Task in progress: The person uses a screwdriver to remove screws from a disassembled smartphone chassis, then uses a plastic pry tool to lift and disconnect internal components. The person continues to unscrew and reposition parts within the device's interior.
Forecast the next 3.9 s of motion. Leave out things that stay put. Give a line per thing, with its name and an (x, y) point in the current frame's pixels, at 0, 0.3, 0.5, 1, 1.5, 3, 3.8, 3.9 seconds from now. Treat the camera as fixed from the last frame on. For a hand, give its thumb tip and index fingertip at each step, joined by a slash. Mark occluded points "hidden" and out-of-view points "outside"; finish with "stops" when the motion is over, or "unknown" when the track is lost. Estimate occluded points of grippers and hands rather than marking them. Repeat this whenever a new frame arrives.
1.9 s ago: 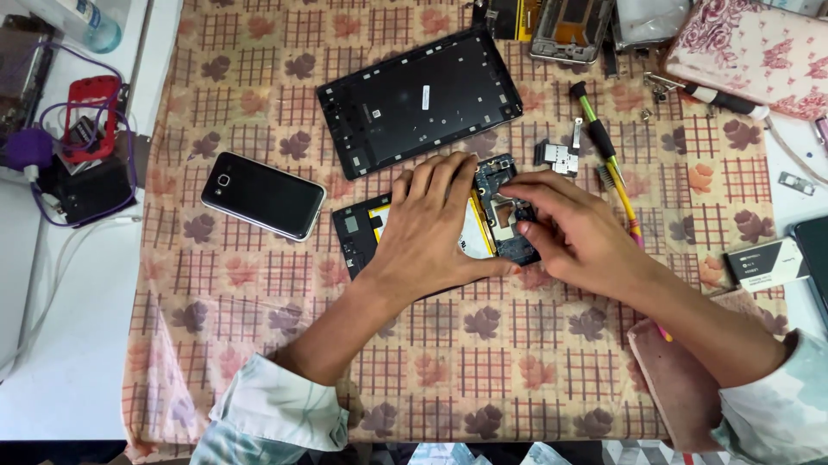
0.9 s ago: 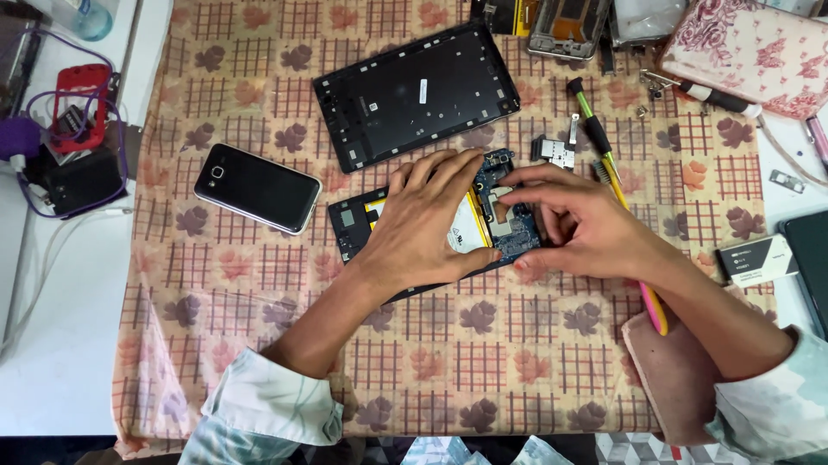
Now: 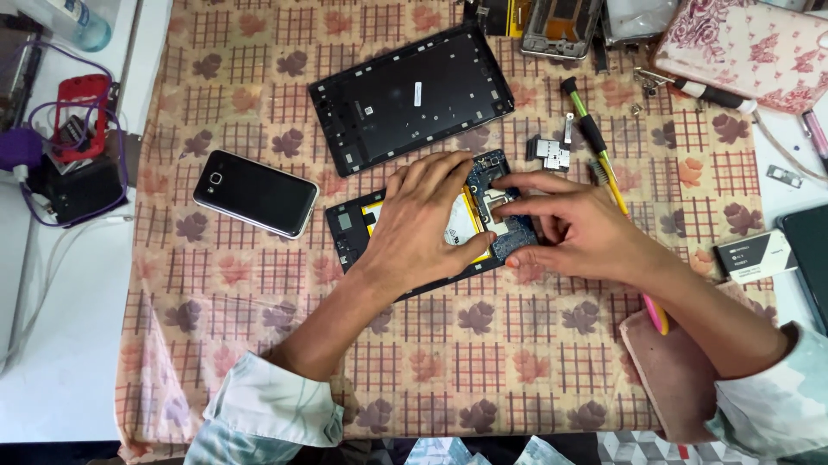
left hand: (486, 240)/(464, 161) (487, 234)/(464, 158) (487, 228)/(467, 150) (489, 226)/(462, 144) (485, 227)/(458, 144) (490, 240)/(472, 160) stops
right hand: (516, 260)/(500, 215) (515, 260)/(498, 215) (516, 263)/(501, 219) (524, 233)/(498, 209) (521, 238)/(509, 144) (527, 250)/(495, 179) (606, 127)/(614, 110) (596, 139)/(612, 117)

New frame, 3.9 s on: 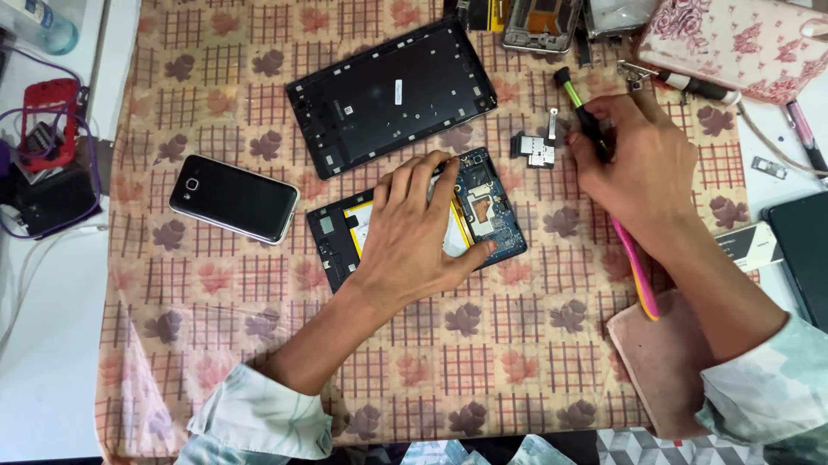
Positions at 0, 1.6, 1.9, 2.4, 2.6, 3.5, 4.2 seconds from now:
green and black screwdriver: (586, 119) hidden (610, 183) (564, 184) (563, 185) (554, 186) (549, 192)
left hand: (488, 249)/(451, 162) (484, 247)/(439, 158) (447, 216)/(445, 191) (440, 217)/(461, 198) stops

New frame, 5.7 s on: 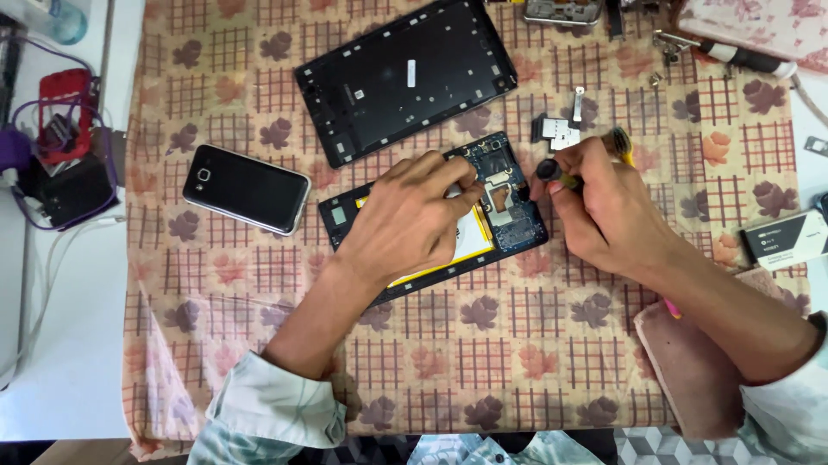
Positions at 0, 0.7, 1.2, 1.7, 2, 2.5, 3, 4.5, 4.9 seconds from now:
opened device chassis with yellow-edged battery: (432, 216) (433, 216) (431, 214) (428, 214) (433, 216) (433, 216) (431, 217) (434, 244) (428, 238)
green and black screwdriver: (565, 181) (547, 198) (555, 192) (551, 190) (562, 191) (554, 188) (640, 132) (561, 165) (590, 134)
small silver metal shield bracket: (559, 130) (559, 130) (559, 130) (559, 130) (559, 130) (559, 130) (559, 130) (529, 163) (527, 158)
left hand: (449, 209)/(472, 193) (469, 198)/(472, 169) (479, 199)/(470, 165) (475, 198)/(472, 154) (471, 187)/(459, 151) (453, 178)/(458, 165) (459, 188)/(453, 163) (480, 232)/(473, 202) (475, 226)/(470, 191)
right hand: (560, 181)/(571, 168) (562, 203)/(556, 190) (564, 196)/(558, 180) (563, 194)/(553, 177) (569, 194)/(554, 177) (560, 191)/(554, 180) (629, 129)/(617, 133) (521, 160)/(528, 127) (530, 144)/(554, 136)

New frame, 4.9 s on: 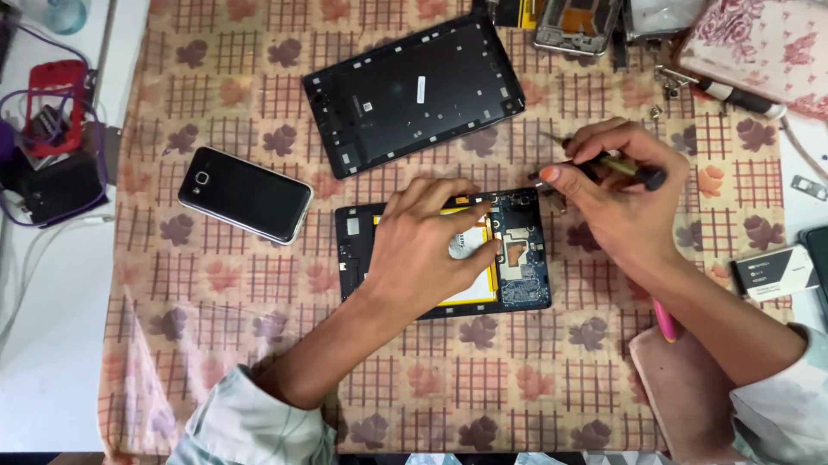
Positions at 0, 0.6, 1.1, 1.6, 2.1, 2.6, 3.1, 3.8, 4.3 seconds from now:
green and black screwdriver: (608, 163) (600, 167) (569, 207) (570, 203) (523, 197) (558, 169) (573, 183) (539, 224) (526, 208)
small silver metal shield bracket: (543, 181) (537, 173) (521, 193) (507, 188) (500, 171) (535, 155) (544, 167) (511, 210) (507, 210)
left hand: (491, 244)/(487, 211) (496, 248)/(494, 204) (484, 227)/(491, 197) (480, 230)/(488, 200) (483, 231)/(492, 198) (480, 227)/(488, 192) (482, 228)/(490, 208) (483, 225)/(484, 206) (498, 242)/(499, 193)
right hand: (550, 169)/(572, 162) (554, 165)/(561, 152) (529, 211)/(534, 196) (536, 219)/(532, 197) (541, 208)/(519, 162) (554, 185)/(551, 157) (564, 196)/(557, 171) (548, 229)/(522, 208) (536, 214)/(519, 196)

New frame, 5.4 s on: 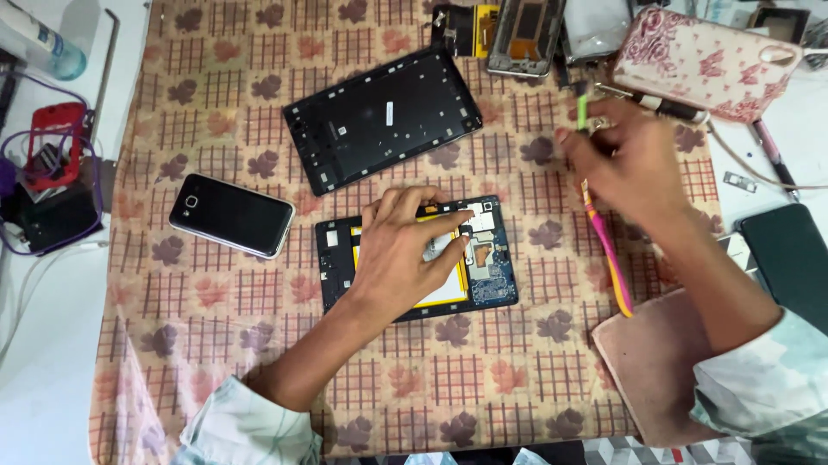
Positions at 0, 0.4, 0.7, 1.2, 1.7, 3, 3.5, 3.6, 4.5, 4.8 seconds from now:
green and black screwdriver: (582, 127) (561, 145) (533, 164) (562, 156) (539, 185) (529, 195) (538, 195) (545, 190) (543, 218) (543, 224)
small silver metal shield bracket: (479, 218) (479, 218) (478, 218) (474, 224) (478, 226) (478, 226) (477, 225) (486, 224) (493, 235) (492, 242)
left hand: (461, 244)/(467, 218) (466, 247)/(467, 218) (463, 249)/(466, 211) (465, 249)/(469, 213) (467, 254)/(466, 211) (463, 253)/(439, 208) (460, 329)/(459, 206) (465, 323)/(461, 212) (474, 236)/(431, 219) (470, 239)/(424, 240)
right hand: (570, 130)/(584, 112) (555, 145)/(580, 114) (604, 112)/(614, 115) (552, 177)/(558, 163) (500, 191)/(491, 175) (484, 239)/(490, 198) (497, 229)/(499, 198) (497, 216)/(500, 186) (493, 242)/(490, 219) (495, 248)/(492, 227)

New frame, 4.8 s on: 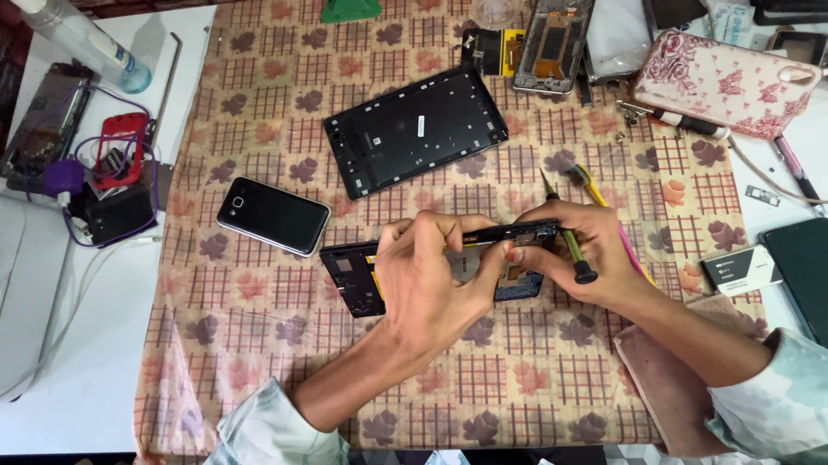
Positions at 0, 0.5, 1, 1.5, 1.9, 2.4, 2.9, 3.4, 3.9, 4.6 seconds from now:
opened device chassis with yellow-edged battery: (437, 269) (435, 269) (434, 270) (433, 267) (431, 262) (442, 251) (437, 252) (440, 256) stops
green and black screwdriver: (565, 232) (563, 230) (569, 233) (558, 228) (551, 223) (565, 207) (552, 205) (564, 188) (554, 196) (502, 151)
small silver metal shield bracket: (516, 247) (514, 247) (516, 247) (511, 242) (505, 234) (507, 215) (499, 211) (493, 212) (492, 216) (489, 219)
left hand: (496, 242)/(454, 239) (496, 237)/(456, 236) (498, 238)/(453, 237) (500, 232)/(447, 227) (485, 215)/(447, 212) (493, 242)/(467, 198) (489, 238)/(458, 206) (483, 236)/(455, 195) (481, 242)/(479, 214) (481, 244)/(481, 225)
right hand: (518, 253)/(516, 234) (520, 247)/(514, 232) (525, 236)/(521, 231) (517, 243)/(510, 229) (512, 232)/(500, 211) (518, 213)/(518, 192) (507, 219)/(513, 189) (517, 210)/(518, 188) (524, 195)/(519, 182) (467, 150)/(476, 140)

